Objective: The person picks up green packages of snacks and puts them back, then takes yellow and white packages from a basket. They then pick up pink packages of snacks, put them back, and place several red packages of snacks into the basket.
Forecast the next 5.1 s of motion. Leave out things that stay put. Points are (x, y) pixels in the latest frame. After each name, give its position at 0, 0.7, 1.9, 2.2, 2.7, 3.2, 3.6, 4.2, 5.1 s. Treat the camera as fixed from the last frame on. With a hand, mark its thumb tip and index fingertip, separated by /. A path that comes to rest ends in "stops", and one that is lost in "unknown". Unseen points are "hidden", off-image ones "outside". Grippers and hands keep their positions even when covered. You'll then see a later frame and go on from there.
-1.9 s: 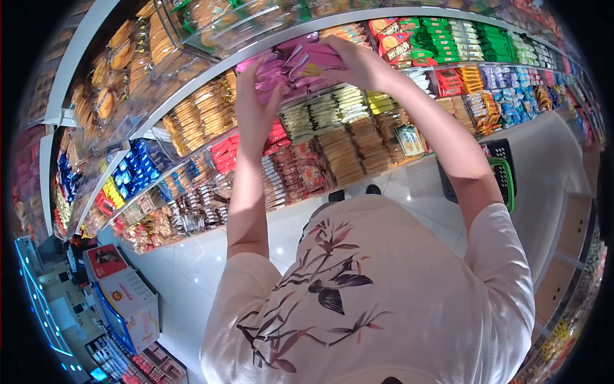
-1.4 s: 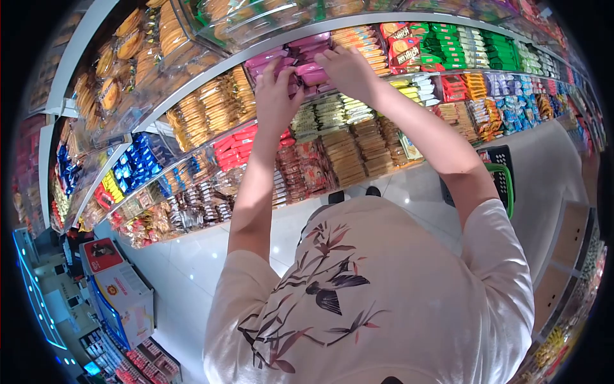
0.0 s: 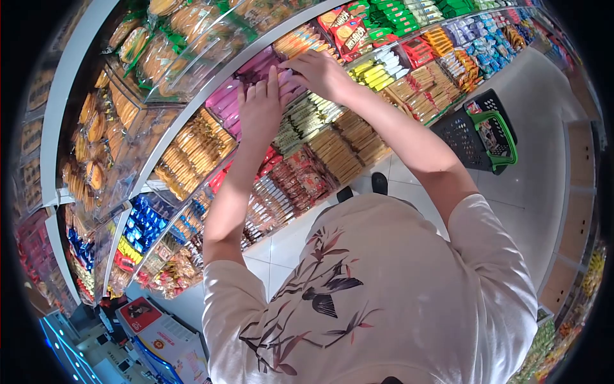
pink snack packet: (286, 78) (273, 77) (282, 80) (278, 85) (279, 92) (279, 92) (279, 92) hidden hidden
left hand: (289, 94)/(275, 69) (268, 87)/(262, 72) (284, 100)/(276, 77) (279, 102)/(264, 80) (276, 103)/(265, 83) (356, 106)/(353, 96) (495, 178)/(496, 182) (543, 183)/(541, 193) (531, 141)/(531, 141)
right hand: (293, 79)/(286, 64) (280, 71)/(276, 64) (288, 79)/(284, 67) (291, 91)/(278, 70) (293, 94)/(280, 76) (362, 156)/(363, 129) (488, 184)/(488, 184) (524, 194)/(520, 197) (522, 140)/(520, 140)

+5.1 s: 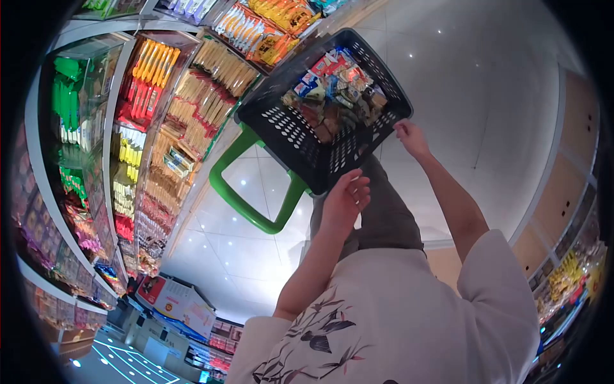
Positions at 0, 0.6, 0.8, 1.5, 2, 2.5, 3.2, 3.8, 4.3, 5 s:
left hand: (345, 182)/(356, 175) (334, 162)/(344, 157) (335, 164)/(345, 159) (324, 168)/(334, 161) (321, 171)/(331, 165) (315, 173)/(325, 166) (309, 134)/(307, 132) (313, 94)/(300, 106) (310, 93)/(310, 100) (313, 102)/(299, 109)
right hand: (398, 127)/(396, 127) (330, 70)/(332, 59) (327, 62)/(334, 54) (341, 56)/(351, 51) (316, 113)/(313, 97) (307, 112)/(315, 92) (324, 101)/(325, 99) (314, 90)/(321, 84) (308, 88)/(316, 92) (318, 88)/(326, 93)

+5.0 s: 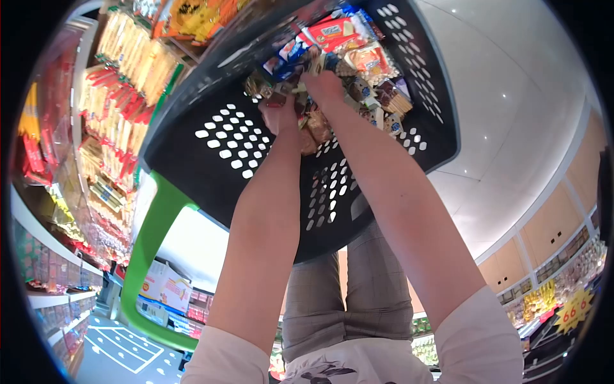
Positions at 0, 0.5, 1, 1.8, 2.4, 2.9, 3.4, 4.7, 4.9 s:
cream and brown biscuit packet: (317, 67) (386, 187) (357, 371) outside (131, 341) (105, 320) (135, 324) (88, 323) (85, 316)
cream and brown biscuit packet: (280, 94) (297, 150) (66, 304) (185, 380) (127, 340) (104, 314) (131, 326) (108, 308) (110, 307)
cream and red biscuit packet: hidden hidden (96, 280) (187, 372) (131, 336) (111, 312) (128, 319) (109, 305) (110, 304)
left hand: (293, 95)/(270, 103) (301, 152)/(267, 151) (60, 316)/(37, 240) (184, 381)/(185, 377) (119, 338)/(122, 335) (99, 311)/(103, 311) (127, 322)/(128, 319) (107, 307)/(107, 304) (110, 306)/(109, 302)
right hand: (303, 75)/(317, 81) (395, 199)/(382, 195) (357, 380)/(351, 367) outside (134, 347)/(132, 339) (108, 325)/(104, 318) (137, 330)/(135, 323) (90, 327)/(86, 325) (86, 320)/(83, 318)

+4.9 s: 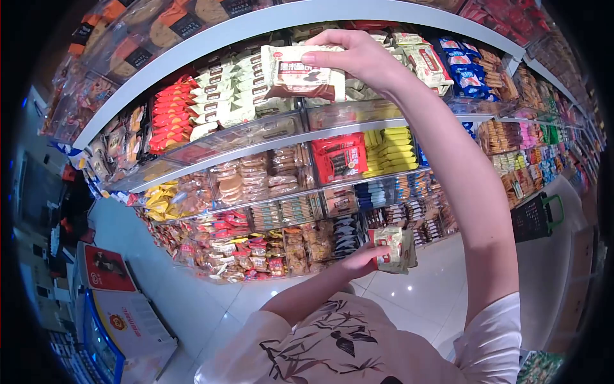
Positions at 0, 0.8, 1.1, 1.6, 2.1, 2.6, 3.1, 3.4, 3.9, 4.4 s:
cream and brown biscuit packet: (303, 73) (213, 96) (210, 96) (206, 90) stops
cream and brown biscuit packet: (403, 248) (328, 250) (325, 256) (317, 254) (308, 230) (333, 194) (254, 75) stops
cream and red biscuit packet: (387, 250) (314, 250) (313, 255) (304, 253) (284, 234) (262, 219) (169, 134) (168, 134) (233, 166) (378, 182)
cream and red biscuit packet: hidden hidden hidden hidden (297, 228) (281, 229) (191, 110) (192, 111) (258, 144) (362, 161)
left hand: (387, 248)/(398, 240) (308, 247)/(323, 242) (310, 254)/(324, 251) (300, 251)/(314, 246) (276, 221)/(302, 216) (252, 217)/(292, 201) (156, 131)/(179, 97) (155, 130)/(179, 96) (236, 159)/(248, 134) (342, 166)/(379, 156)
right hand: (305, 60)/(306, 54) (214, 107)/(225, 59) (211, 119)/(211, 73) (202, 115)/(206, 71) (287, 180)/(295, 153) (318, 213)/(351, 167) (263, 91)/(248, 49) (259, 92)/(249, 60) (258, 192)/(274, 134) (362, 208)/(408, 162)

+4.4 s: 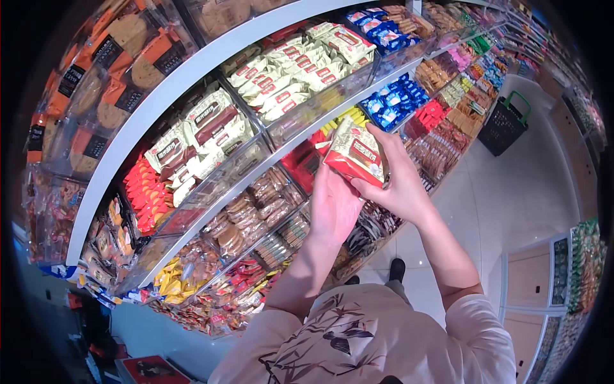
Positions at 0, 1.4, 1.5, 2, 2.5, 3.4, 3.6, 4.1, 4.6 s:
cream and red biscuit packet: (359, 154) (298, 55) (300, 55) (299, 55) (302, 53) (313, 53) (313, 53) (313, 53) hidden
cream and red biscuit packet: (336, 144) (269, 72) (270, 70) (269, 70) (269, 70) (283, 62) (290, 62) (290, 62) hidden
left hand: (322, 157)/(347, 135) (265, 79)/(243, 60) (280, 82)/(255, 61) (282, 86)/(255, 63) (288, 79)/(260, 58) (311, 67)/(291, 43) (319, 65)/(299, 40) (408, 196)/(418, 198) (505, 183)/(509, 190)
right hand: (357, 183)/(373, 125) (314, 71)/(291, 39) (316, 72)/(292, 39) (312, 66)/(284, 46) (323, 61)/(301, 32) (358, 54)/(361, 34) (364, 49)/(367, 29) (420, 199)/(416, 185) (504, 188)/(501, 183)

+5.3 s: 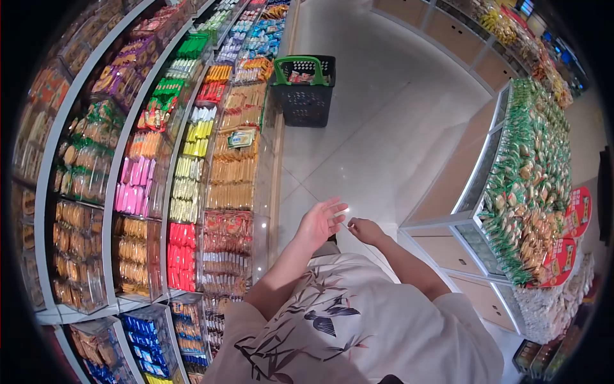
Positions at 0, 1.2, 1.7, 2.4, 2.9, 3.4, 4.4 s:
red and white snack packet: hidden (294, 77) (294, 77) (292, 79) (295, 79) (299, 74) (301, 88)
left hand: (324, 201)/(338, 198) (321, 38)/(325, 41) (316, 42)/(320, 43) (293, 85)/(287, 89) (298, 81)/(293, 84) (293, 76)/(296, 77) (296, 89)/(296, 92)
right hand: (351, 229)/(351, 226) (345, 65)/(344, 68) (327, 60)/(326, 61) (295, 76)/(294, 73) (294, 79)/(295, 76) (298, 74)/(300, 77) (288, 82)/(294, 81)

